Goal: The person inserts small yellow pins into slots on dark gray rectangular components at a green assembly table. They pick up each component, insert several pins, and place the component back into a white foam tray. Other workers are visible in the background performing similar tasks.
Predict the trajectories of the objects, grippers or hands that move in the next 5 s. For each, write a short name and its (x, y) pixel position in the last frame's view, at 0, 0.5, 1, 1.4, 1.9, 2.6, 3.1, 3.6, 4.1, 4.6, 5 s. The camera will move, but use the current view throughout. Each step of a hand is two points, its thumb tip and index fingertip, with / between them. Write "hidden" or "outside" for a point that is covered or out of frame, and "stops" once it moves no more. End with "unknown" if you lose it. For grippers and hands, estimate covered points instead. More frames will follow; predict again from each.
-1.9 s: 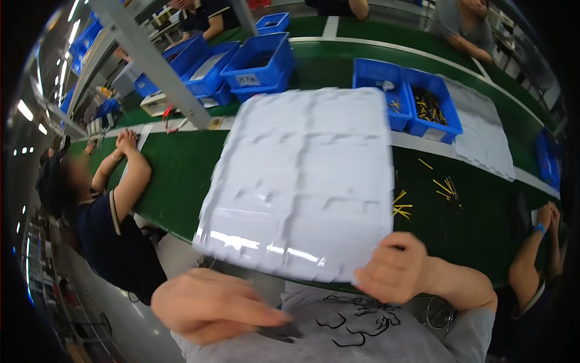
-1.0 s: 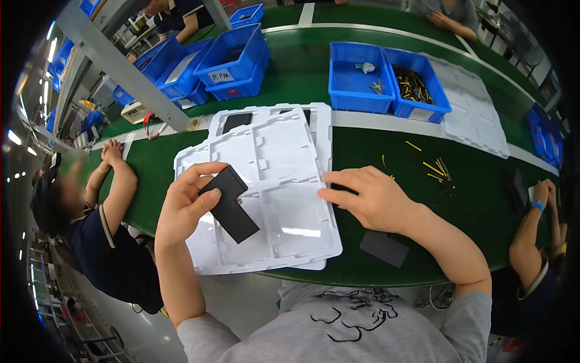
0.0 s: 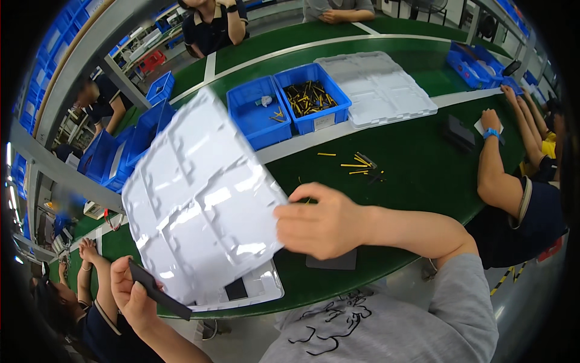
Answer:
empty white plastic tray: (199, 200) (345, 40) (372, 77) stops
dark gray L-shaped component: (161, 293) (206, 264) (226, 234) (198, 205) (270, 205) (281, 197) (277, 190) stops
bunch of yellow strips: hidden (318, 211) (318, 211) (318, 211) (318, 211) (313, 218) (273, 114) (277, 116) (277, 116) hidden hidden
left hand: (140, 284)/(130, 254) (187, 253)/(181, 226) (211, 224)/(208, 200) (185, 200)/(182, 184) (261, 192)/(264, 180) (276, 188)/(275, 177) unknown
right hand: (291, 239)/(290, 233) (376, 94)/(384, 89) (359, 110)/(361, 103) (363, 112)/(360, 102) (312, 218)/(296, 180) (320, 214)/(320, 203) (285, 112)/(287, 109) (329, 154)/(332, 149) (350, 162)/(354, 158) (353, 166)/(353, 163) (353, 161)/(345, 156)

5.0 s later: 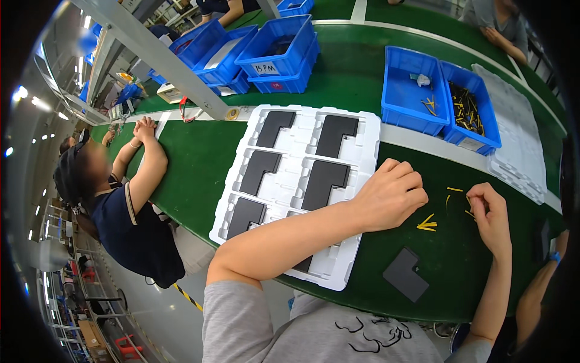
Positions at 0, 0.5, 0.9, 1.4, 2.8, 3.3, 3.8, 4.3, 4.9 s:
dark gray L-shaped component: (405, 276) (405, 276) (405, 276) (405, 276) (428, 234) (427, 233) (408, 205) (397, 195) (407, 192)
thin yellow and black pin: (469, 198) (438, 212) (433, 221) (455, 198) (431, 206) (432, 203) hidden hidden hidden
left hand: (417, 204)/(420, 202) (423, 221)/(430, 211) (421, 222)/(423, 220) (407, 230)/(415, 219) (419, 220)/(416, 214) (417, 215)/(418, 209) (402, 179)/(409, 168) (382, 216)/(406, 171) (391, 213)/(412, 171)
right hand: (473, 202)/(470, 192) (449, 220)/(449, 215) (441, 225)/(442, 220) (456, 205)/(452, 190) (435, 211)/(435, 207) (438, 205)/(434, 215) (473, 210)/(473, 207) (473, 207)/(476, 206) (473, 202)/(476, 203)

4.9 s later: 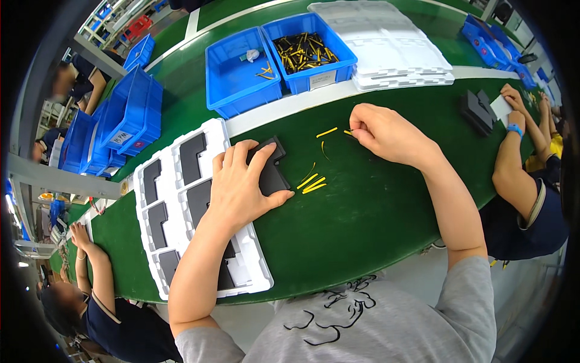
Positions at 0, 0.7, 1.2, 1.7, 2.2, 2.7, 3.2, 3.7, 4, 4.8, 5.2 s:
dark gray L-shaped component: (271, 169) (264, 159) stops
stack of dark gray components: (477, 113) (477, 113) (477, 113) (471, 111) (439, 152) (334, 241) stops
dark gray L-shaped component: hidden hidden hidden hidden hidden (368, 221) (329, 243) (310, 170) (324, 179) (323, 184) (310, 165)
thin yellow and black pin: (349, 133) (312, 180) (352, 100) (372, 123) (389, 146) (404, 168) (356, 212) (317, 138) (309, 153) hidden hidden
left hand: (279, 193)/(270, 146) (300, 187)/(300, 183) (291, 179)/(291, 178) (294, 178)/(295, 176) (319, 213)/(323, 195) (341, 231)/(327, 217) (307, 240)/(286, 243) (295, 166)/(291, 157) (307, 173)/(301, 166) (322, 163)/(315, 150) (300, 142)/(302, 118)
right hand: (357, 131)/(362, 129) (321, 181)/(321, 173) (365, 104)/(358, 98) (474, 96)/(472, 99) (442, 128)/(440, 132) (403, 167)/(394, 167) (362, 207)/(355, 208) (321, 141)/(318, 135) (318, 155)/(316, 152) (333, 143)/(344, 148) (334, 138)/(327, 130)

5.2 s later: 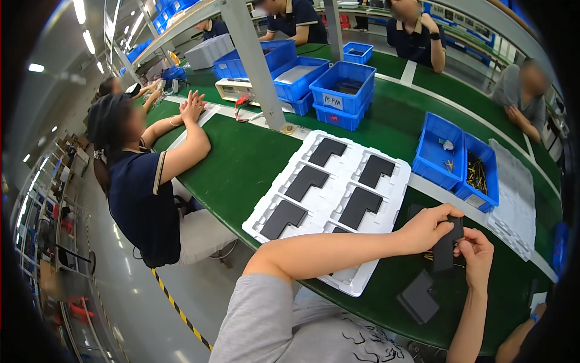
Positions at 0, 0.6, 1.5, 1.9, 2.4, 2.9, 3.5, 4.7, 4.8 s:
dark gray L-shaped component: (446, 243) (437, 231) (414, 225) (417, 220) (421, 214) stops
thin yellow and black pin: hidden hidden (455, 250) (454, 251) (456, 245) (442, 248) (439, 250) (455, 251) (456, 247)
left hand: (449, 226)/(458, 214) (441, 209)/(447, 202) (420, 210)/(419, 203) (429, 237)/(431, 234) (429, 244)/(433, 242) (429, 249)/(434, 244) (426, 245)/(431, 244) (400, 296)/(417, 274) (404, 296)/(421, 273)
right hand: (460, 240)/(460, 233) (459, 257)/(467, 245) (460, 252)/(460, 248) (455, 257)/(458, 252) (456, 251)/(458, 247) (452, 243)/(456, 241) (443, 259)/(442, 245) (457, 251)/(456, 247) (456, 249)/(456, 245)

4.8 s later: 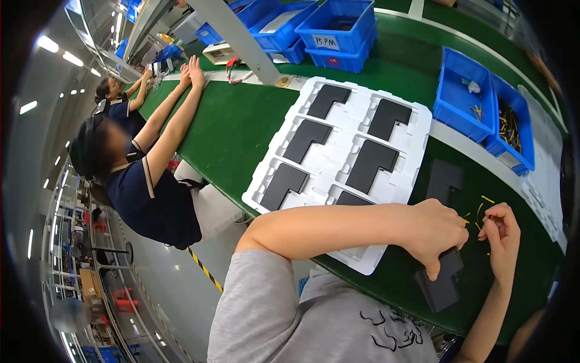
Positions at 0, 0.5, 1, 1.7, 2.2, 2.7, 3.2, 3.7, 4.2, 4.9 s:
dark gray L-shaped component: (444, 278) (448, 277) (478, 227) (478, 233) (480, 234) (475, 229) (453, 174) (459, 173) stops
dark gray L-shaped component: hidden hidden (438, 277) (438, 277) (438, 277) (438, 277) (438, 277) (438, 277) (438, 277) (469, 227)
thin yellow and black pin: (488, 218) (485, 217) (493, 205) (482, 204) (484, 202) hidden hidden hidden hidden hidden
thin yellow and black pin: hidden hidden hidden hidden hidden hidden (475, 226) (466, 216) (483, 210) (484, 205)
left hand: (425, 274)/(446, 246) (436, 268)/(455, 244) (469, 205)/(470, 192) (468, 216)/(467, 202) (470, 210)/(471, 197) (468, 196)/(474, 182) (451, 146)/(455, 139) (454, 212)/(462, 206) (448, 229)/(460, 216) (466, 208)/(467, 199)
right hand: (487, 220)/(488, 215) (486, 220)/(486, 214) (494, 209)/(494, 200) (484, 213)/(484, 207) (486, 208)/(481, 211) (485, 212)/(483, 210) (478, 229)/(486, 225) (478, 224)/(479, 219) (490, 216)/(489, 209) (494, 215)/(491, 209)

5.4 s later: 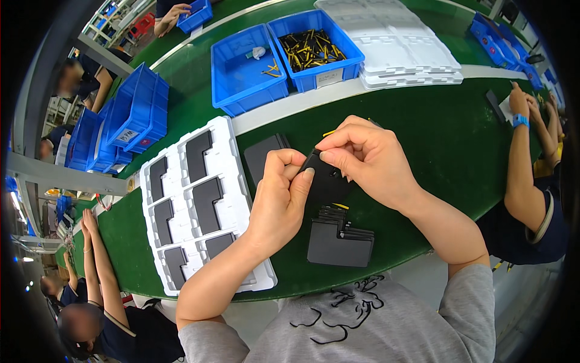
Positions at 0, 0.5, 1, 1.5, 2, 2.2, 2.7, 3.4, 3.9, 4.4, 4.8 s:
dark gray L-shaped component: (325, 181) (328, 183) (313, 182) (258, 162) hidden hidden hidden (266, 153) stops
thin yellow and black pin: hidden hidden hidden (361, 132) (368, 125) (374, 120) (368, 131) (345, 154) (347, 154) (351, 130) (356, 146)
left hand: (306, 171)/(298, 163) (307, 170)/(299, 162) (292, 160)/(297, 137) (249, 132)/(249, 129) (294, 138)/(283, 131) (289, 133)/(278, 131) (329, 151)/(321, 146) (334, 165)/(329, 166) (331, 161)/(330, 164) (321, 172)/(320, 173) (330, 182)/(333, 174)
right hand: (325, 156)/(321, 151) (322, 155)/(327, 159) (324, 158)/(312, 148) (372, 132)/(377, 125) (377, 119)/(376, 117) (378, 114)/(373, 113) (371, 126)/(366, 127) (355, 154)/(353, 151) (357, 156)/(352, 149) (359, 145)/(360, 143) (363, 143)/(366, 142)

